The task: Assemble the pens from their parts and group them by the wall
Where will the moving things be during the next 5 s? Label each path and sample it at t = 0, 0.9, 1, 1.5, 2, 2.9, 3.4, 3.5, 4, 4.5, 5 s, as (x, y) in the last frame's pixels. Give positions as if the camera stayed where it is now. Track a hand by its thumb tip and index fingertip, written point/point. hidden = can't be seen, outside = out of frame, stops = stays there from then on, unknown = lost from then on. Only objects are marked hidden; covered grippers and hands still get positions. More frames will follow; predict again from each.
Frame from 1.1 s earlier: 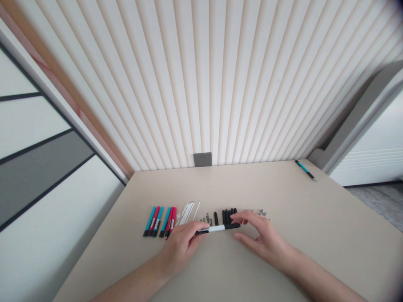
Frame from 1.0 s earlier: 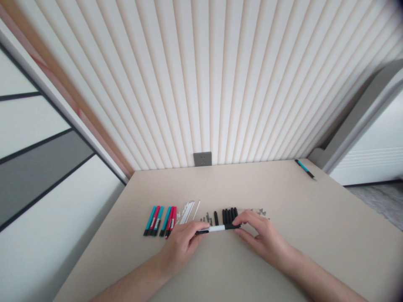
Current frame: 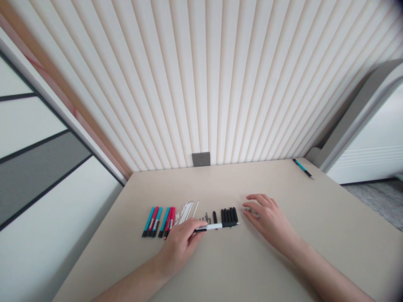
white pen with black grip: (216, 226) (214, 222) (214, 222) (214, 222) (215, 224) (215, 225) (216, 228) (216, 227) (209, 226) (217, 250) (219, 253)
silver cone pen tip: (246, 210) (238, 216) (238, 216) (236, 220) (236, 221) (238, 222) hidden hidden hidden (218, 294) (220, 297)
left hand: (200, 232)/(206, 227) (199, 229)/(203, 223) (198, 229)/(203, 223) (199, 228)/(204, 223) (198, 230)/(205, 225) (198, 231)/(204, 227) (202, 233)/(206, 229) (202, 233)/(206, 229) (201, 220)/(193, 202) (216, 240)/(209, 211) (220, 246)/(215, 217)
right hand: (248, 211)/(244, 207) (239, 216)/(238, 217) (240, 216)/(239, 217) (237, 220)/(237, 220) (236, 220)/(236, 224) (237, 225)/(234, 222) (237, 223)/(242, 238) (237, 223)/(243, 241) (225, 248)/(232, 262) (224, 247)/(220, 213) (218, 269)/(219, 215)

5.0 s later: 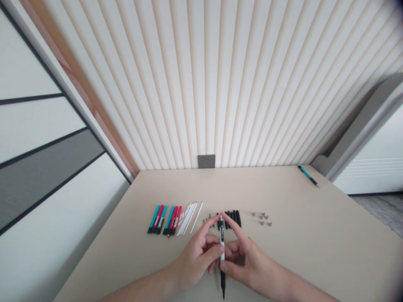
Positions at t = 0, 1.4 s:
white pen with black grip: (222, 253) (234, 238)
silver cone pen tip: (224, 296) (236, 273)
left hand: (224, 246)/(219, 218) (225, 267)/(221, 279)
right hand: (222, 268)/(223, 216) (231, 242)/(234, 207)

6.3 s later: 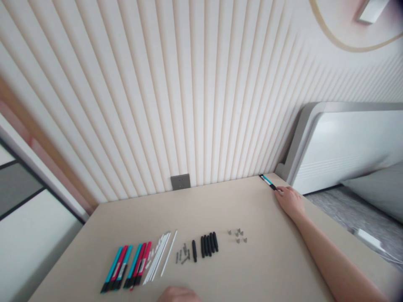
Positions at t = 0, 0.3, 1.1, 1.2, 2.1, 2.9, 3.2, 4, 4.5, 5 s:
red pen barrel with black clip: (144, 263) (144, 263) (144, 263) (144, 263) (143, 274) (181, 293) (186, 301) (210, 261) (225, 263) (223, 253)
right hand: (277, 192)/(276, 189) (277, 192)/(276, 189) (208, 257)/(199, 249) (207, 265)/(197, 257) (209, 271)/(199, 266) (206, 275)/(195, 267) (204, 287)/(189, 279) (216, 262)/(215, 259) (225, 256)/(214, 245) (222, 255)/(212, 251)

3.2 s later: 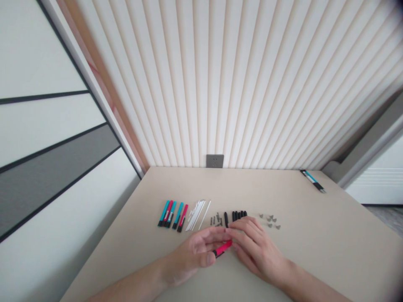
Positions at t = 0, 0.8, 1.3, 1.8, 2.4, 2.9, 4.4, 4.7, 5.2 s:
red pen barrel with black clip: (222, 249) (242, 229) (256, 234) (255, 226) (249, 235) (239, 239) (232, 235) (236, 244) (238, 246)
small white click plunger: hidden hidden hidden hidden (189, 216) (225, 233) hidden hidden hidden
left hand: (214, 260)/(228, 232) (188, 209)/(192, 202) (190, 214)/(193, 214) (192, 216)/(189, 220) (190, 215)/(189, 219) (223, 233)/(226, 233) (230, 240)/(230, 237) (233, 249)/(234, 248) (233, 250)/(235, 250)
right hand: (238, 245)/(226, 234) (251, 230)/(249, 228) (260, 228)/(249, 217) (257, 227)/(245, 221) (248, 236)/(238, 232) (240, 242)/(231, 236) (245, 237)/(239, 229) (238, 229)/(231, 222) (218, 234)/(215, 228)

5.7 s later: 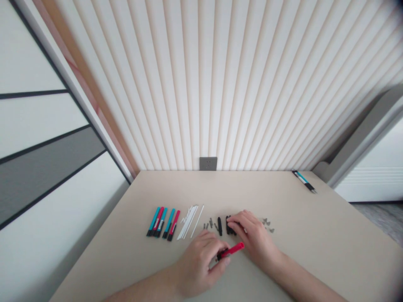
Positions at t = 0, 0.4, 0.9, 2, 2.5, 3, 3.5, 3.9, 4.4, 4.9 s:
red pen barrel with black clip: (230, 251) (229, 250) (240, 279) (223, 247) (211, 236) (213, 240) (211, 241) (212, 240) (211, 242) (213, 247)
white ink refill: (198, 221) (198, 221) (198, 221) (232, 207) (238, 234) (235, 238) (233, 238) (229, 239) (231, 241) (230, 245)
left hand: (226, 259)/(229, 256) (225, 257)/(226, 255) (233, 284)/(233, 281) (216, 252)/(219, 251) (205, 239)/(209, 237) (205, 242)/(209, 241) (205, 243)/(209, 242) (205, 243)/(209, 242) (204, 243)/(209, 243) (206, 250)/(210, 247)
right hand: (231, 224)/(227, 225) (229, 227)/(223, 223) (213, 235)/(211, 238) (241, 210)/(233, 209) (252, 238)/(242, 233) (247, 242)/(238, 238) (247, 242)/(238, 240) (243, 249)/(233, 238) (245, 245)/(237, 242) (244, 248)/(236, 248)

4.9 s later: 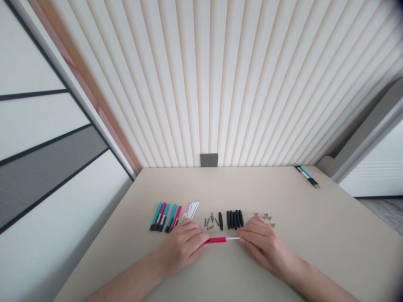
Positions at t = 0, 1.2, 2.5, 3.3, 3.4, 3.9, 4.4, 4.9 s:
red pen barrel with black clip: (213, 241) (201, 219) (206, 226) (206, 227) (208, 231) (211, 234) (214, 233) (208, 223)
white ink refill: (229, 239) (217, 216) (222, 225) (222, 226) (224, 230) (227, 233) (229, 233) (224, 224)
small metal spring: hidden (219, 243) (235, 224) (234, 226) (233, 230) (237, 233) (238, 232) (234, 225)
left hand: (206, 243)/(210, 240) (195, 221)/(198, 220) (200, 227)/(202, 226) (201, 229)/(202, 228) (202, 233)/(204, 231) (206, 240)/(209, 232) (200, 236)/(211, 230) (197, 226)/(204, 221)
right hand: (244, 242)/(235, 241) (223, 243)/(220, 244) (240, 226)/(233, 226) (239, 227)/(233, 226) (237, 231)/(231, 230) (235, 235)/(227, 229) (237, 232)/(230, 222) (242, 221)/(232, 211)

